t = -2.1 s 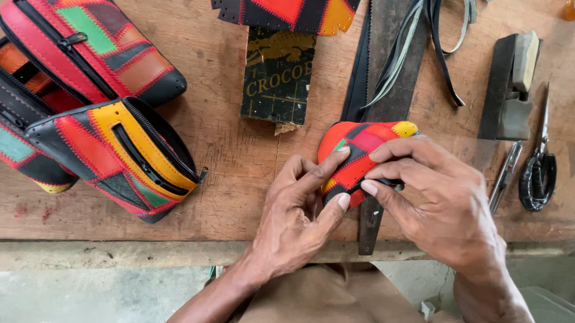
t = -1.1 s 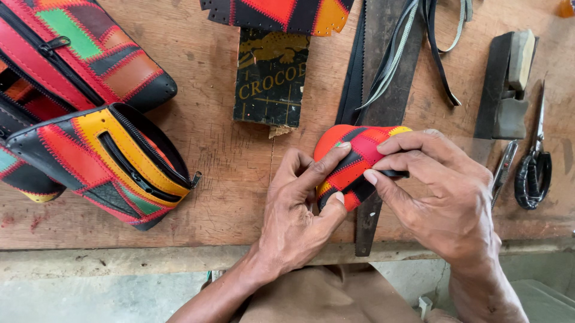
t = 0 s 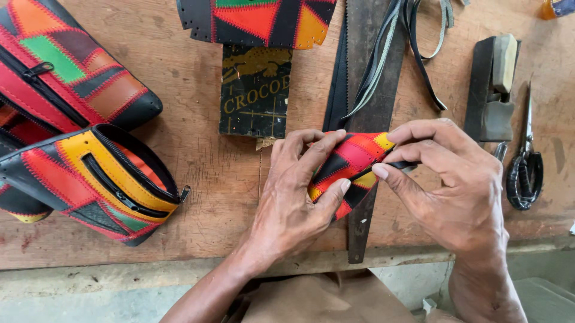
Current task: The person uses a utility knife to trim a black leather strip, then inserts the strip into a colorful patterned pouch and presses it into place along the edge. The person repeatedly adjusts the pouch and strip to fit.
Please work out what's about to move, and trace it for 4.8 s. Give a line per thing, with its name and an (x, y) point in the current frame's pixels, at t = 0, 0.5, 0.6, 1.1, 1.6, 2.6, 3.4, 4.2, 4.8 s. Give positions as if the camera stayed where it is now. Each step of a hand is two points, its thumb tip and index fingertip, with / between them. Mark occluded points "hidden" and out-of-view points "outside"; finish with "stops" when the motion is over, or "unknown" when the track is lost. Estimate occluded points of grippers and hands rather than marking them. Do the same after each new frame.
colorful patchwork leather pouch: (347, 169) (346, 166) (346, 166) (345, 188) (347, 208) (350, 206) (338, 201) (341, 204) (358, 207)
black leather strip: (398, 165) (398, 159) (399, 160) (390, 181) (395, 197) (415, 167) (409, 196) (415, 161) (399, 158)
left hand: (341, 185)/(340, 130) (340, 184)/(342, 136) (339, 183)/(341, 137) (338, 210)/(340, 157) (363, 202)/(374, 152) (365, 196)/(373, 160) (362, 179)/(365, 154) (365, 182)/(369, 155) (357, 205)/(354, 153)
right hand: (378, 167)/(392, 151) (376, 161)/(388, 148) (376, 162)/(388, 149) (372, 184)/(387, 171) (374, 193)/(389, 183) (400, 171)/(402, 164) (394, 186)/(403, 183) (402, 165)/(406, 162) (394, 160)/(391, 155)

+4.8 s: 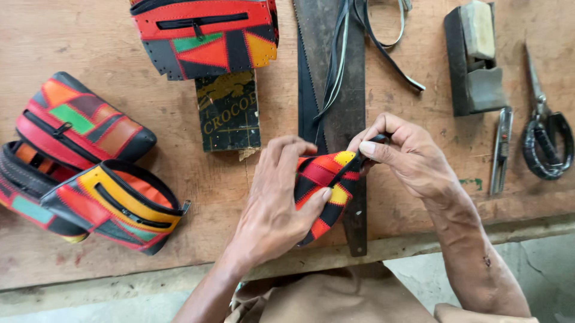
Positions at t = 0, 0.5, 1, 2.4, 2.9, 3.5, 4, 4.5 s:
colorful patchwork leather pouch: (323, 192) (323, 198) (316, 194) (312, 193) (313, 193) (313, 194) stops
black leather strip: (372, 143) (376, 152) (371, 168) (363, 147) (365, 149) (358, 145) (358, 142) (355, 141)
left hand: (323, 191)/(309, 146) (313, 218)/(298, 171) (325, 186)/(331, 151) (320, 185)/(325, 150) (322, 185)/(326, 150) (332, 178)/(328, 154) (317, 198)/(307, 154) (339, 169)/(326, 153)
right hand: (366, 146)/(364, 142) (371, 156)/(372, 151) (368, 172)/(375, 167) (365, 148)/(366, 144) (366, 153)/(370, 149) (354, 150)/(354, 147) (354, 146)/(353, 143) (351, 145)/(349, 142)

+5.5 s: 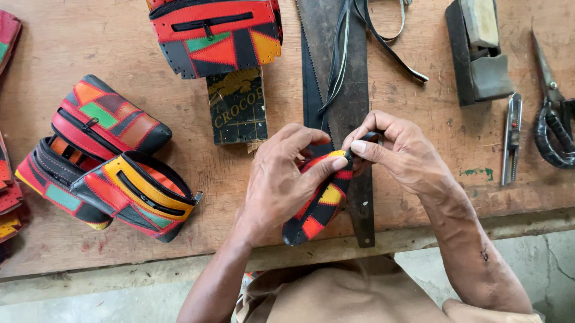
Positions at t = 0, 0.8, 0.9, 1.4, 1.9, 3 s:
colorful patchwork leather pouch: (318, 196) (291, 180) (287, 182) (285, 183) (278, 177) (271, 176)
black leather strip: (364, 139) (336, 216) (326, 222) (313, 222) (313, 209) (310, 197)
left hand: (329, 155)/(318, 139) (332, 204)/(314, 176) (328, 212)/(303, 181) (319, 208)/(290, 176) (315, 192)/(286, 164) (304, 193)/(279, 168)
right hand: (355, 145)/(354, 142) (331, 220)/(334, 214) (325, 228)/(328, 222) (321, 224)/(326, 226) (318, 211)/(321, 215) (316, 193)/(316, 197)

